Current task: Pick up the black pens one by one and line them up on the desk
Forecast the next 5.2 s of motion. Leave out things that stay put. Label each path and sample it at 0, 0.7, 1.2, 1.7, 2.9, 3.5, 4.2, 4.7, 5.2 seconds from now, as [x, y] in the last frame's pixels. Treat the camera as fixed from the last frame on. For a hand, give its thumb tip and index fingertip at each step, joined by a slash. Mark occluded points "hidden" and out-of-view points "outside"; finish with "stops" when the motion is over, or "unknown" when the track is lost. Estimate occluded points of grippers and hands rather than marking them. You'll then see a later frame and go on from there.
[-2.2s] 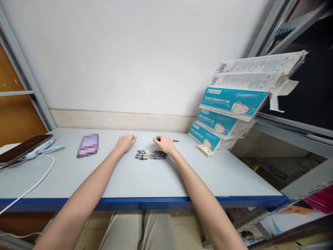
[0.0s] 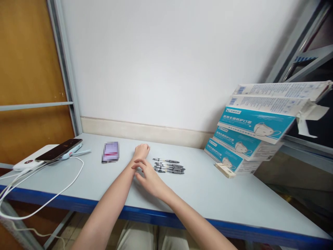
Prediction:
black gel pen: [166, 160] [167, 163] [167, 160] [171, 154] [170, 158] [170, 157] [173, 154] stops
left hand: [149, 147]/[147, 151] [156, 153]/[154, 154] [165, 161]/[162, 160] [163, 152]/[159, 153] [164, 155]/[159, 157] [163, 155]/[159, 157] [161, 153]/[157, 157] [164, 154]/[160, 156] [163, 152]/[160, 155]
right hand: [136, 175]/[130, 171] [172, 166]/[172, 164] [173, 160]/[172, 161] [173, 152]/[171, 159] [172, 154]/[171, 159] [173, 155]/[170, 157] [177, 155]/[173, 154] [176, 151]/[175, 154] [174, 155]/[173, 151]

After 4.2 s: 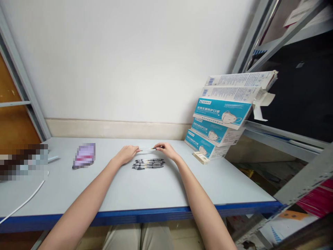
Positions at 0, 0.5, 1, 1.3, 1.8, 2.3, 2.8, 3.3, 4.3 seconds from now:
black gel pen: [152, 149] [151, 148] [150, 147] [151, 146] [151, 145] [150, 149] [151, 147] [171, 146] [178, 150]
black gel pen: [149, 160] [149, 160] [149, 160] [149, 160] [149, 160] [149, 160] [149, 160] [150, 159] [149, 151]
left hand: [141, 149]/[137, 153] [143, 149]/[140, 152] [142, 147]/[140, 151] [143, 147]/[142, 148] [143, 146]/[144, 149] [144, 148]/[143, 154] [144, 148]/[144, 147] [146, 160]/[144, 158] [142, 146]/[140, 150]
right hand: [157, 148]/[154, 148] [154, 145]/[154, 148] [154, 149]/[152, 145] [154, 148]/[152, 146] [156, 146]/[153, 147] [156, 147]/[154, 149] [154, 145]/[153, 148] [159, 142]/[163, 149] [149, 149]/[149, 155]

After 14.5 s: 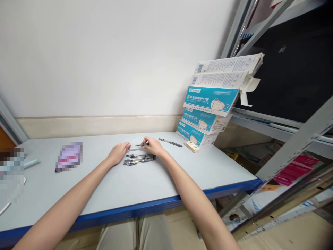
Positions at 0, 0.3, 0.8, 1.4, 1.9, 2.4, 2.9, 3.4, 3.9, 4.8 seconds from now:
black gel pen: [139, 145] [140, 146] [141, 143] [139, 145] [140, 144] [140, 144] [141, 142] [141, 142] [139, 142] [149, 142]
left hand: [128, 146]/[128, 151] [128, 147]/[128, 152] [126, 145]/[126, 150] [129, 146]/[129, 150] [128, 144]/[128, 148] [128, 144]/[128, 148] [131, 145]/[132, 144] [130, 144]/[132, 149] [131, 144]/[132, 146] [136, 145]/[134, 139]
right hand: [143, 146]/[142, 144] [142, 145]/[140, 145] [145, 142]/[143, 144] [142, 145]/[141, 145] [142, 146]/[140, 140] [142, 144]/[140, 142] [142, 143]/[139, 143] [143, 143]/[140, 143] [142, 142]/[139, 142] [135, 140]/[138, 142]

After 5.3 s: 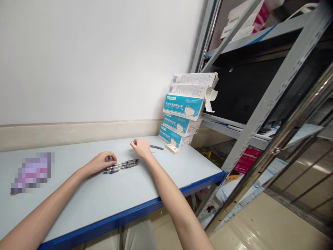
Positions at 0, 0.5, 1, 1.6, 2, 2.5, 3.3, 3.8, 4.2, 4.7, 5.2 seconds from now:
black gel pen: [142, 146] [151, 147] stops
black gel pen: [123, 163] [122, 163] [118, 162] [117, 153] [116, 153] [118, 154] [119, 152] [118, 153] [119, 150] [119, 152] [120, 149]
left hand: [116, 161]/[116, 162] [114, 164]/[114, 164] [113, 159]/[115, 158] [108, 152]/[110, 155] [107, 155]/[109, 159] [106, 155]/[110, 156] [106, 155]/[111, 155] [106, 155]/[111, 156] [106, 155]/[111, 155] [105, 155]/[110, 156] [104, 153]/[108, 156]
right hand: [132, 142]/[134, 146] [147, 146]/[143, 145] [123, 158]/[124, 156] [123, 152]/[122, 156] [122, 151]/[120, 151] [122, 152]/[120, 153] [122, 155]/[119, 149] [122, 154]/[118, 155] [122, 152]/[119, 149] [124, 153]/[122, 150] [127, 149]/[124, 150]

